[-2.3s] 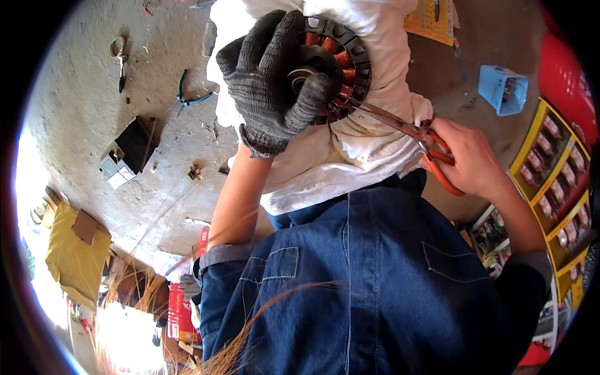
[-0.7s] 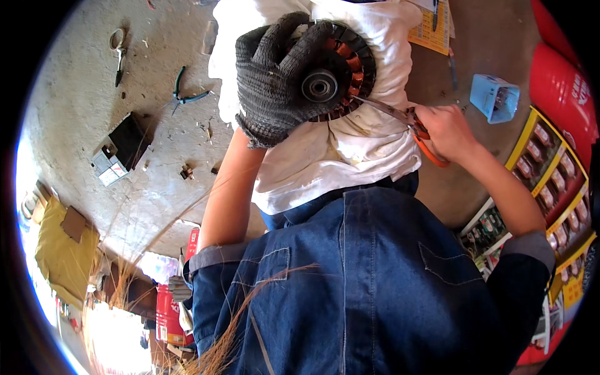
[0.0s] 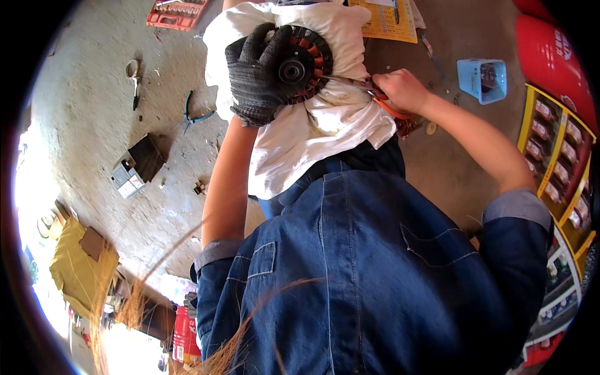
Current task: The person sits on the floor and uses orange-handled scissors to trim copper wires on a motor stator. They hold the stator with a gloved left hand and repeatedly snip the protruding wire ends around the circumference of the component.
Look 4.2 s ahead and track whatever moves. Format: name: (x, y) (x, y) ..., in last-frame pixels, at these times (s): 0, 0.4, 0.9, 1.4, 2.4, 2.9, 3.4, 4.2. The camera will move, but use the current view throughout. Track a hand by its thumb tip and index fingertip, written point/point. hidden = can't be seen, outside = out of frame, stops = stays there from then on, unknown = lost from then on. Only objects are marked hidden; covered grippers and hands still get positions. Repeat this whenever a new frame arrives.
orange-handled scissors: (369, 88) (373, 94) (382, 102) (382, 101) (380, 97) (379, 96) (368, 85) (383, 95)
left hand: (304, 71)/(292, 27) (305, 67)/(286, 29) (308, 69)/(287, 30) (307, 70)/(286, 30) (301, 72)/(279, 31) stops
right hand: (373, 96)/(381, 86) (376, 112)/(399, 103) (382, 123)/(408, 113) (381, 114)/(404, 107) (381, 113)/(398, 95) (377, 110)/(402, 100) (374, 91)/(375, 76) (380, 114)/(402, 97)

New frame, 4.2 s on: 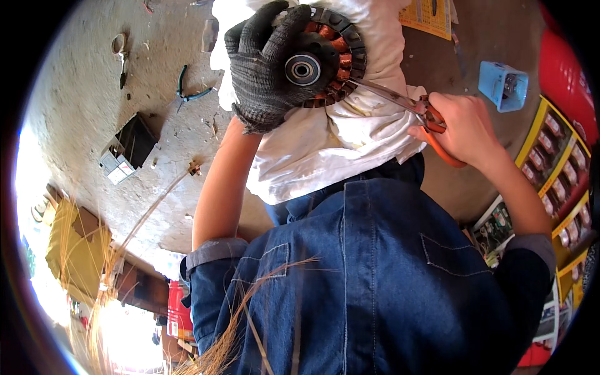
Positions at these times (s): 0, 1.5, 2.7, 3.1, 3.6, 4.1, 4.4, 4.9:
orange-handled scissors: (417, 109) (416, 119) (424, 117) (418, 115) (422, 120) (422, 119) (421, 119) (416, 126)
right hand: (410, 131)/(437, 115) (413, 127)/(435, 123) (427, 143)/(444, 127) (420, 144)/(442, 127) (420, 149)/(446, 133) (420, 147)/(447, 132) (419, 147)/(446, 132) (410, 153)/(443, 143)

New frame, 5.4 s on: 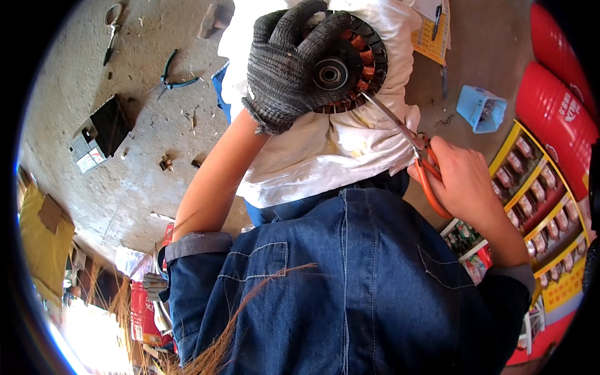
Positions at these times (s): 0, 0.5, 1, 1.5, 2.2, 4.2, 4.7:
orange-handled scissors: (417, 143) (417, 139) (413, 130) (399, 115) (414, 131) (414, 141) (422, 145)
right hand: (408, 170)/(440, 162) (408, 166)/(440, 157) (409, 145)/(430, 137) (404, 122)/(410, 108) (408, 154)/(425, 135) (404, 166)/(439, 164) (408, 168)/(443, 160)

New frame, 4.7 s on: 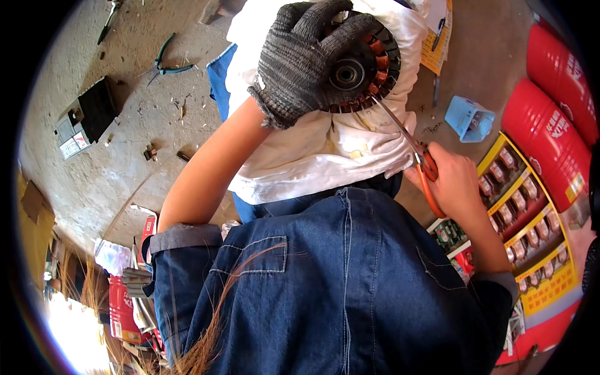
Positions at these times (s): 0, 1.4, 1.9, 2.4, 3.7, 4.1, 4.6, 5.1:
motor stator with copper windings: (349, 64) (354, 65) (351, 62) (352, 65) (351, 63) (352, 63) (355, 63) (340, 51)
orange-handled scissors: (418, 151) (406, 124) (404, 117) (407, 127) (413, 134) (413, 131) (403, 119) (393, 99)
left hand: (356, 85)/(374, 17) (359, 88)/(381, 22) (354, 79)/(378, 18) (354, 85)/(377, 19) (353, 83)/(373, 16) (355, 84)/(374, 16) (357, 83)/(378, 22) (348, 61)/(371, 13)
right hand: (404, 172)/(437, 167) (394, 133)/(412, 126) (392, 136)/(421, 131) (395, 146)/(422, 140) (399, 155)/(427, 151) (400, 148)/(428, 145) (393, 127)/(415, 124) (385, 100)/(398, 91)

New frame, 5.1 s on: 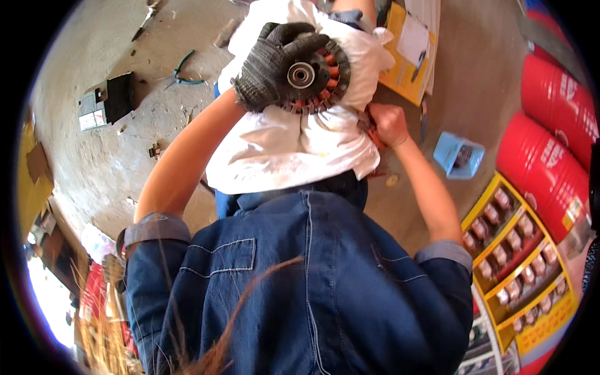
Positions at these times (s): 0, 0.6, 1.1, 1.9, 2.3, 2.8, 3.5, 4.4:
orange-handled scissors: (367, 126) (380, 146) (380, 148) (378, 148) (382, 138) (377, 149) (381, 151) (379, 153)
left hand: (317, 83)/(332, 42) (317, 86)/(330, 43) (322, 95)/(330, 43) stops
right hand: (360, 127)/(373, 118) (368, 161)/(394, 156) (366, 164)/(395, 163) (365, 166)/(394, 164) (372, 157)/(398, 150) (363, 167)/(393, 166) (367, 169)/(396, 168) (363, 169)/(396, 173)

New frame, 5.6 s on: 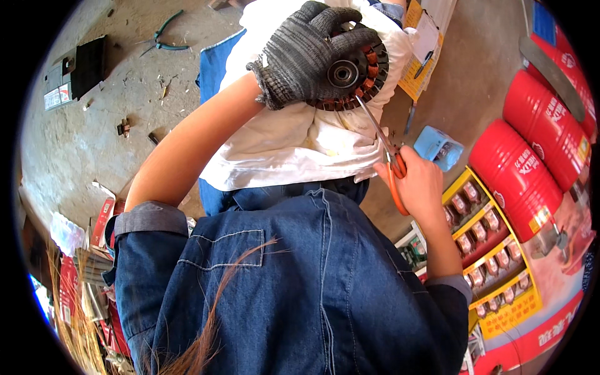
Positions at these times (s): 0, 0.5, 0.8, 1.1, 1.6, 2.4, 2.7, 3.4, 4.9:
motor stator with copper windings: (344, 67) (344, 68) (344, 69) (344, 69) (347, 67) (346, 64) (346, 65) (357, 65) (348, 62)
orange-handled scissors: (390, 151) (389, 150) (391, 151) (388, 154) (393, 150) (385, 133) (390, 140) (387, 158) (389, 185)
left hand: (349, 86)/(374, 31) (349, 87)/(374, 30) (349, 87)/(374, 30) (350, 88)/(373, 30) (349, 83)/(377, 30) (342, 78)/(372, 26) (327, 110)/(336, 48) (345, 94)/(376, 31) (334, 116)/(337, 113)
right hand: (373, 167)/(404, 169) (373, 166)/(404, 168) (375, 165)/(405, 170) (372, 164)/(402, 175) (381, 157)/(406, 167) (374, 149)/(393, 142) (379, 160)/(396, 145) (377, 179)/(391, 168) (376, 212)/(382, 202)

